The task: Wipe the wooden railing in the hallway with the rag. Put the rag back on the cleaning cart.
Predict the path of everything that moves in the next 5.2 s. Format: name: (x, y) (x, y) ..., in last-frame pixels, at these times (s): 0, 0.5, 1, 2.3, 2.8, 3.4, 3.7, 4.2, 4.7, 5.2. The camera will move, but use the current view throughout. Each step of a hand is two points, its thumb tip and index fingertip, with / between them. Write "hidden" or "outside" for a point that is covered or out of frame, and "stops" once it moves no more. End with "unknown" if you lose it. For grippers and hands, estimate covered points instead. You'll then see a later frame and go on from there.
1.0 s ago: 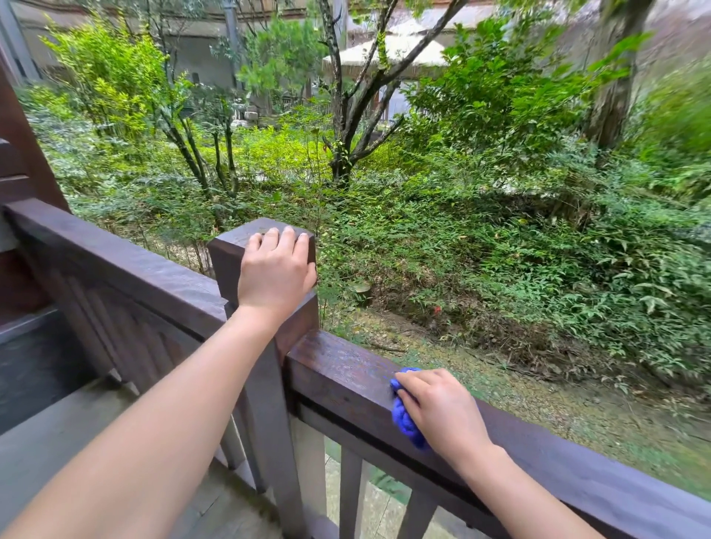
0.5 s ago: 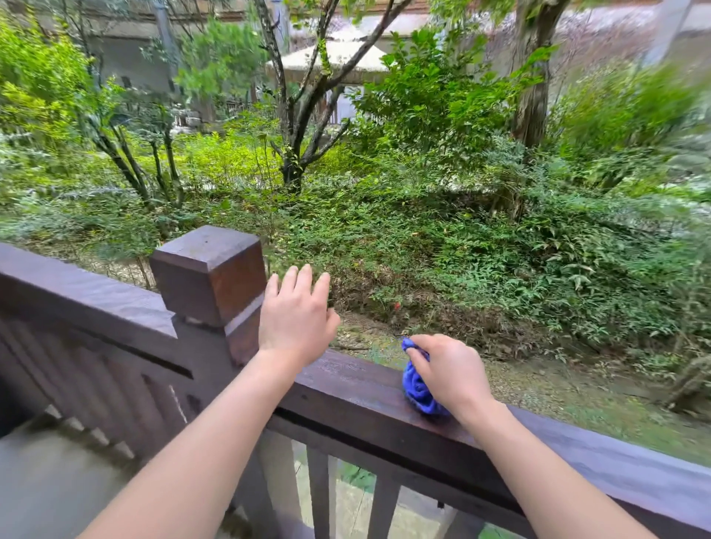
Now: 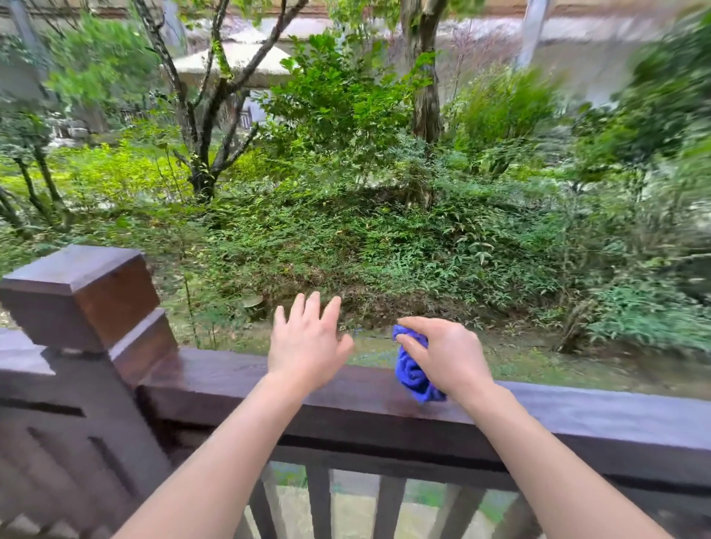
blue rag: (414, 367) (688, 456) outside hidden hidden hidden hidden hidden hidden hidden
left hand: (346, 329)/(335, 292) (583, 398)/(558, 347) outside outside unknown
right hand: (400, 336)/(400, 320) (672, 411)/(659, 387) outside unknown

